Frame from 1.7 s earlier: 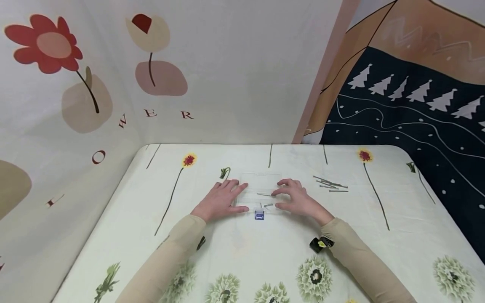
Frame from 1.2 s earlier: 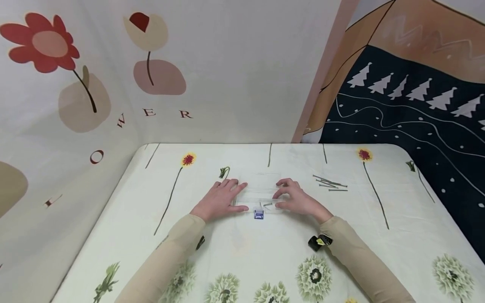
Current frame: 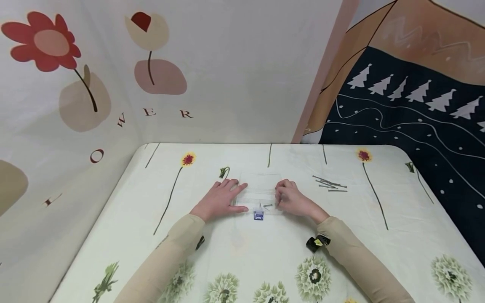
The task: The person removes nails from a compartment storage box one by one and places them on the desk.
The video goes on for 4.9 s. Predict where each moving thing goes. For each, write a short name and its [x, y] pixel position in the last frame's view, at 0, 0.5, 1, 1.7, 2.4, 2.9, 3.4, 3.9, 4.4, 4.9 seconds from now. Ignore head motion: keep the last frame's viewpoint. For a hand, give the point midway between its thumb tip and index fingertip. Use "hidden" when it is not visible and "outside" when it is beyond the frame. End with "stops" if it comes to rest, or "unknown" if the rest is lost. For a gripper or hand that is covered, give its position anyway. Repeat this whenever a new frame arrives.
long dark nail: [265, 201] [263, 203] [263, 203] [262, 203] [263, 200] [274, 192] [289, 190] [308, 184] [324, 186] [335, 191]
right hand: [272, 203] [271, 203] [262, 202] [258, 207] [259, 204] [270, 196] [287, 195] [304, 189] [323, 189] [335, 189]

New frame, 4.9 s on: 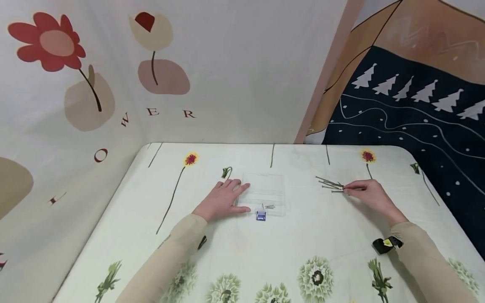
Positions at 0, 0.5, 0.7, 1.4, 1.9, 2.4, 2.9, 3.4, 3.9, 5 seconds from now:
right hand: [338, 190] [341, 193] [341, 193] [337, 189] [315, 191] [286, 199] [269, 208] [267, 213] [270, 216] [269, 218]

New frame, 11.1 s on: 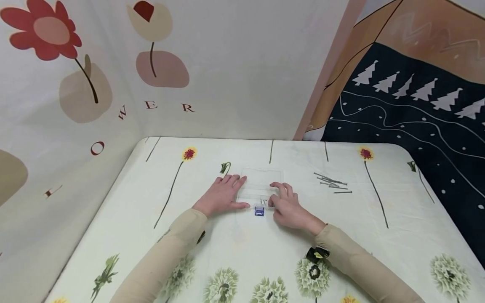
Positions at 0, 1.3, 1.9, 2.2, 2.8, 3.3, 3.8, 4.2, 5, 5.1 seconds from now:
short small nail: [268, 200] [269, 200] [269, 201] [273, 201] [286, 197] [292, 197] [310, 199] [326, 197] [331, 193] [331, 193]
right hand: [269, 210] [264, 210] [266, 209] [268, 204] [279, 197] [286, 195] [303, 198] [320, 197] [326, 190] [326, 189]

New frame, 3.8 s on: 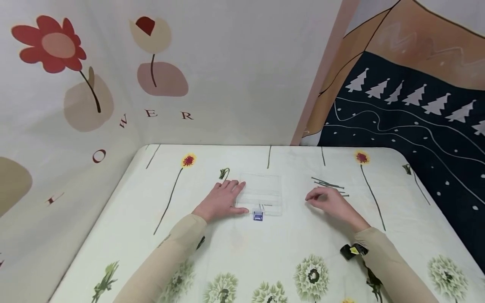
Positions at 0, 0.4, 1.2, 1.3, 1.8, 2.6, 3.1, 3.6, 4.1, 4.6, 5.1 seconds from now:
short small nail: [307, 202] [323, 200] [327, 196] stops
right hand: [301, 201] [317, 201] [323, 193] [323, 192] [312, 191] [275, 200] [268, 209] stops

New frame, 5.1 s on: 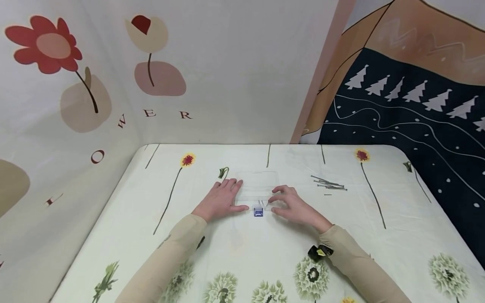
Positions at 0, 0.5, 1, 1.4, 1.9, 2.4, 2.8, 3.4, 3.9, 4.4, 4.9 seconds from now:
thin silver nail: [267, 205] [267, 206] [269, 207] [268, 207] [267, 206] [266, 207] [266, 206] [266, 206] [269, 203] [274, 198] [289, 190]
right hand: [264, 207] [264, 209] [266, 208] [267, 209] [265, 207] [262, 204] [262, 204] [262, 204] [265, 201] [271, 196] [285, 187]

